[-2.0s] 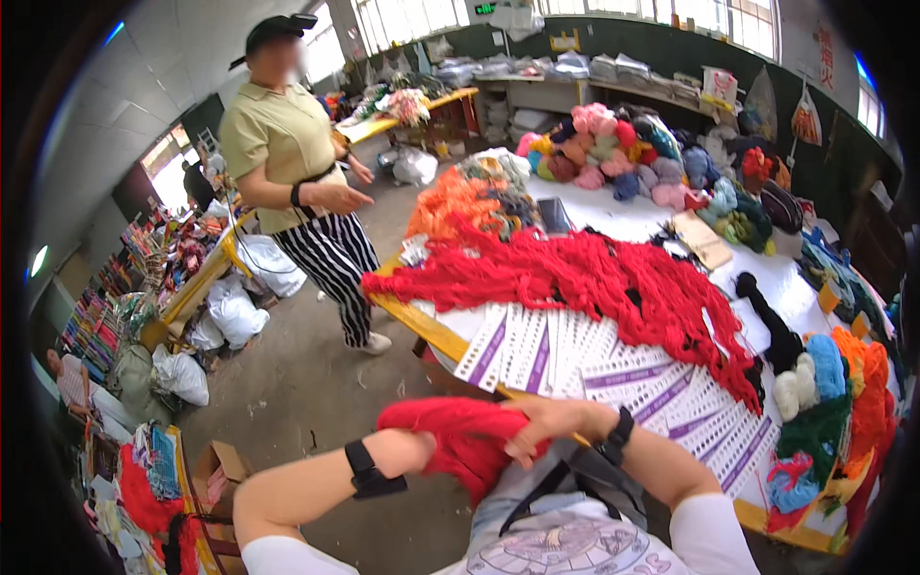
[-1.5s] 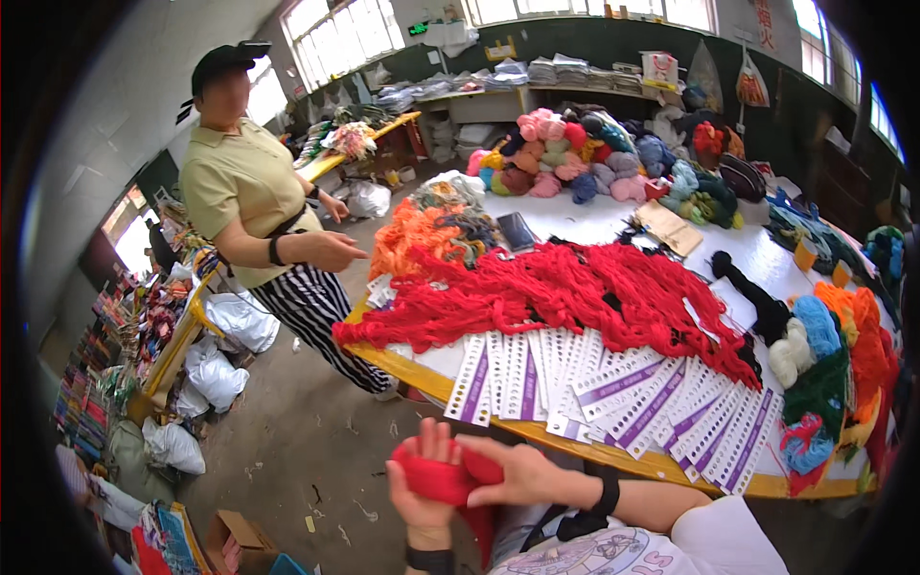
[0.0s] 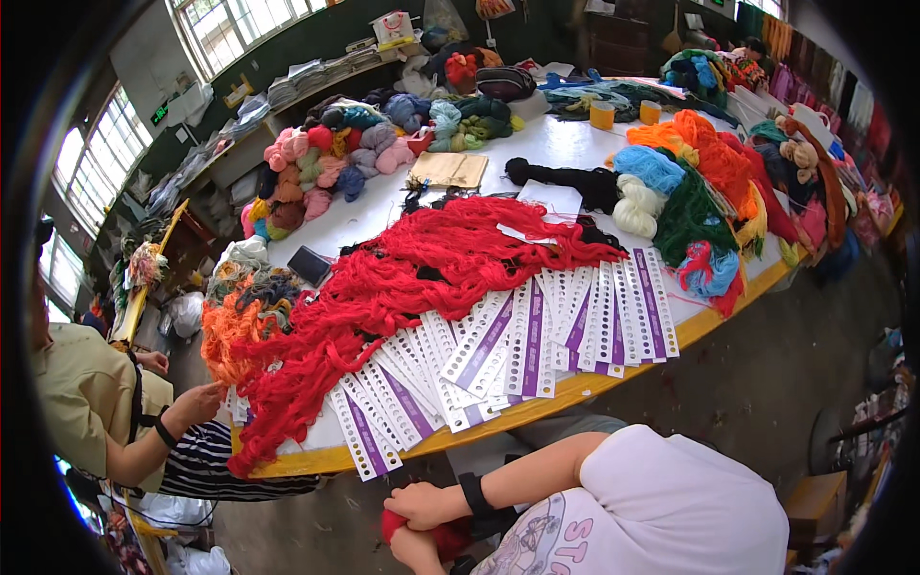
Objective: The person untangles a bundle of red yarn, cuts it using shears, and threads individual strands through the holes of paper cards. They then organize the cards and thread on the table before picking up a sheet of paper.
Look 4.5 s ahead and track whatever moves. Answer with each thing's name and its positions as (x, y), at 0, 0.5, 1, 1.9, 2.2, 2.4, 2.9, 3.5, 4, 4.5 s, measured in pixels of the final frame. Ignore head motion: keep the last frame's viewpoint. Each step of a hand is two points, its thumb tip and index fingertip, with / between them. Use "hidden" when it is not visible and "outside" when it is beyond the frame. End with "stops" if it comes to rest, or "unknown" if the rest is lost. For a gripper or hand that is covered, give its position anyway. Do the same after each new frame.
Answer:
bright red yarn skein: (428, 533) (402, 538) outside (598, 139) (603, 87) (583, 139) (576, 180) stops
left hand: (419, 521)/(410, 524) (357, 563)/(361, 551) outside (271, 350)/(258, 327) (401, 408)/(384, 371) (428, 405)/(405, 365) (458, 406)/(439, 370) (521, 391)/(483, 349) (568, 396)/(549, 350) (571, 392)/(546, 349)
right hand: (413, 520)/(398, 509) (431, 539)/(400, 526) (380, 538)/(357, 529) (617, 73)/(583, 69) (595, 52)/(586, 64) (572, 140)/(583, 133) (626, 89)/(632, 79) (570, 220)/(569, 216) (561, 174)/(569, 167) (559, 206)/(559, 183)

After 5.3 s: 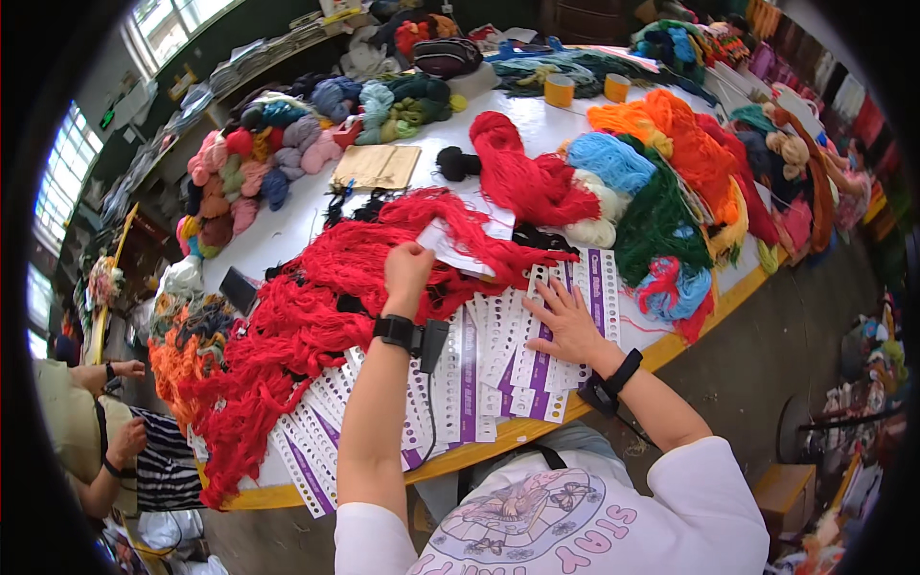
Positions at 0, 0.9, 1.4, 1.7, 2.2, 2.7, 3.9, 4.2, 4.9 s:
printed paper sheet: (466, 239) (370, 261) (404, 224) (408, 232) stops
mass of loose red threads: (342, 295) (342, 295) (342, 295) (342, 295) (295, 328) (297, 315) (343, 306) stops
bunch of white and purple punched cards: (457, 374) (457, 374) (457, 374) (457, 374) (457, 374) (457, 374) (424, 378) (439, 367) (460, 364)
left hand: (430, 253)/(425, 257) (277, 260)/(278, 260) (353, 440)/(317, 433) (368, 438)/(326, 430) (411, 418)/(365, 396) (403, 417)/(359, 394) (374, 437)/(330, 421) (367, 473)/(326, 457) (445, 389)/(426, 338)
right hand: (530, 345)/(528, 301) (511, 253)/(507, 246) (428, 227)/(422, 191) (328, 394)/(318, 379) (249, 368)/(235, 335) (278, 330)/(271, 307) (386, 417)/(354, 392) (400, 434)/(376, 392) (601, 332)/(613, 297)

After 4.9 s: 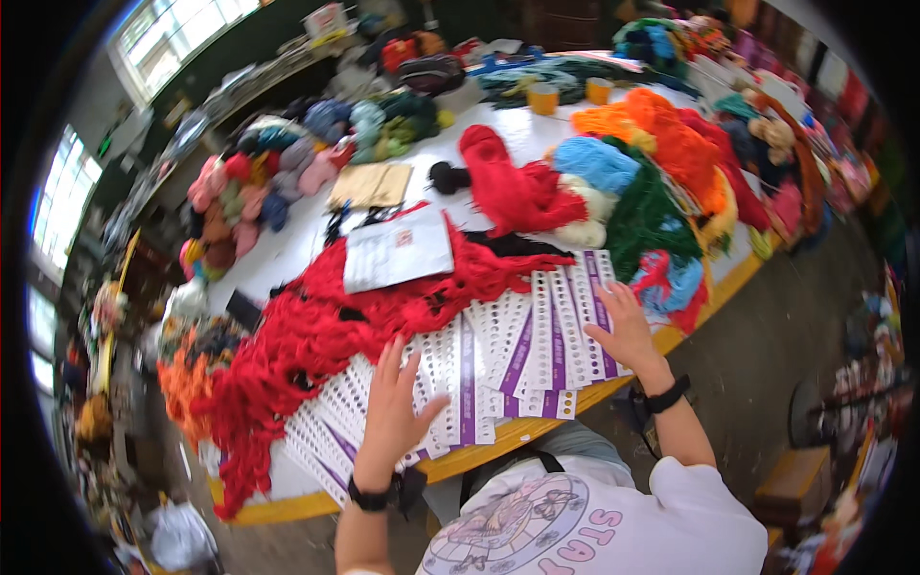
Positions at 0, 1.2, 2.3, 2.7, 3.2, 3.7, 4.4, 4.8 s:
crimson yarn skein: (726, 165) (726, 165) (726, 165) (730, 142) (828, 184) (524, 422) (350, 555) (375, 561)
bunch of white and purple punched cards: (457, 377) (430, 379) stops
left hand: (441, 400)/(418, 352) (410, 307)/(378, 288) (605, 364)/(606, 324) (614, 366)/(613, 325) (655, 335)/(656, 292) (462, 498)/(380, 453) outside/(262, 565) (345, 561)/(306, 556)
right hand: (590, 331)/(598, 295) (571, 357)/(580, 325) (733, 187)/(746, 177) (749, 151)/(754, 147) (851, 143)/(841, 121) (709, 424)/(668, 423) outside (349, 572)/(278, 564)

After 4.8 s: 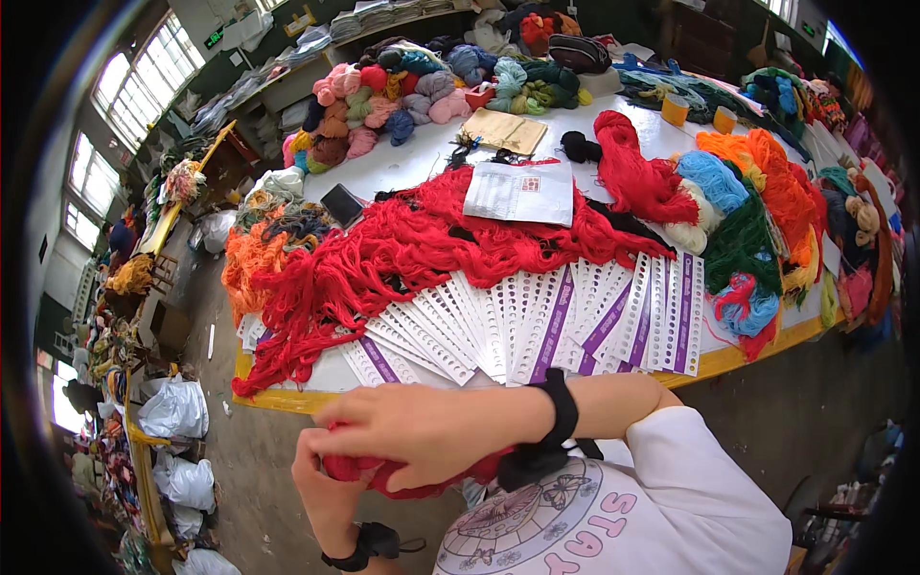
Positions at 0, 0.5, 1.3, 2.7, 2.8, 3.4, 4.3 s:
crimson yarn skein: (402, 471) (347, 481) (324, 440) (226, 417) (227, 409) (307, 448) (318, 429)
bunch of white and purple punched cards: (525, 323) (525, 323) (525, 323) (525, 323) (525, 323) (525, 323) (496, 316)
left hand: (378, 458)/(336, 441) (328, 468)/(292, 447) (267, 468)/(276, 427) (151, 394)/(158, 368) (159, 391)/(169, 364) (253, 433)/(252, 422) (297, 410)/(311, 399)
right hand: (389, 466)/(317, 430) (344, 457)/(312, 436) (348, 396)/(338, 382) (360, 380)/(348, 362) (354, 382)/(338, 361) (357, 371)/(338, 353) (405, 358)/(385, 325)

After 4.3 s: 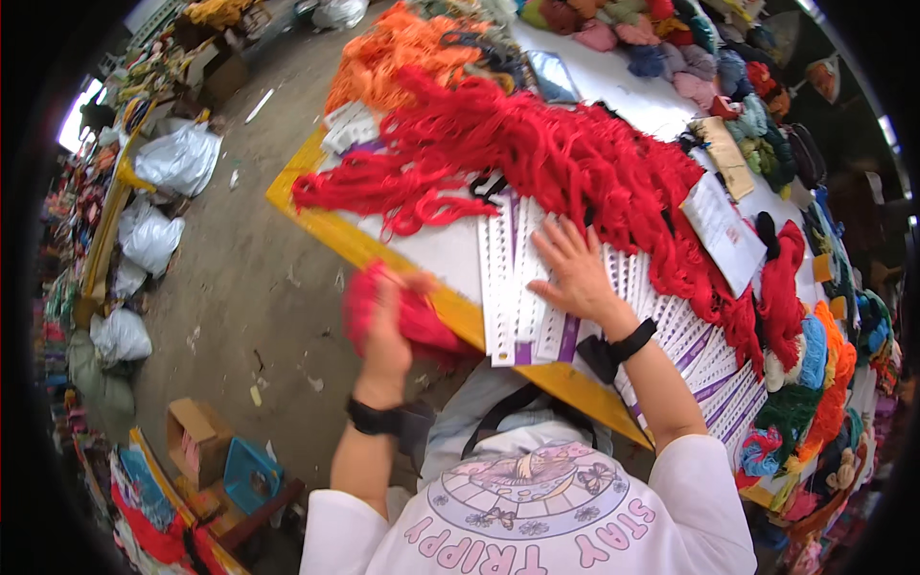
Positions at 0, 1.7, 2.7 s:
crimson yarn skein: (400, 313) (483, 272) (474, 255)
bunch of white and purple punched cards: (632, 309) (645, 326) (645, 326)
left hand: (395, 281)/(420, 274) (515, 227)/(541, 226) (507, 203)/(526, 204)
right hand: (535, 285)/(539, 235) (553, 244)/(539, 243) (540, 231)/(530, 230)

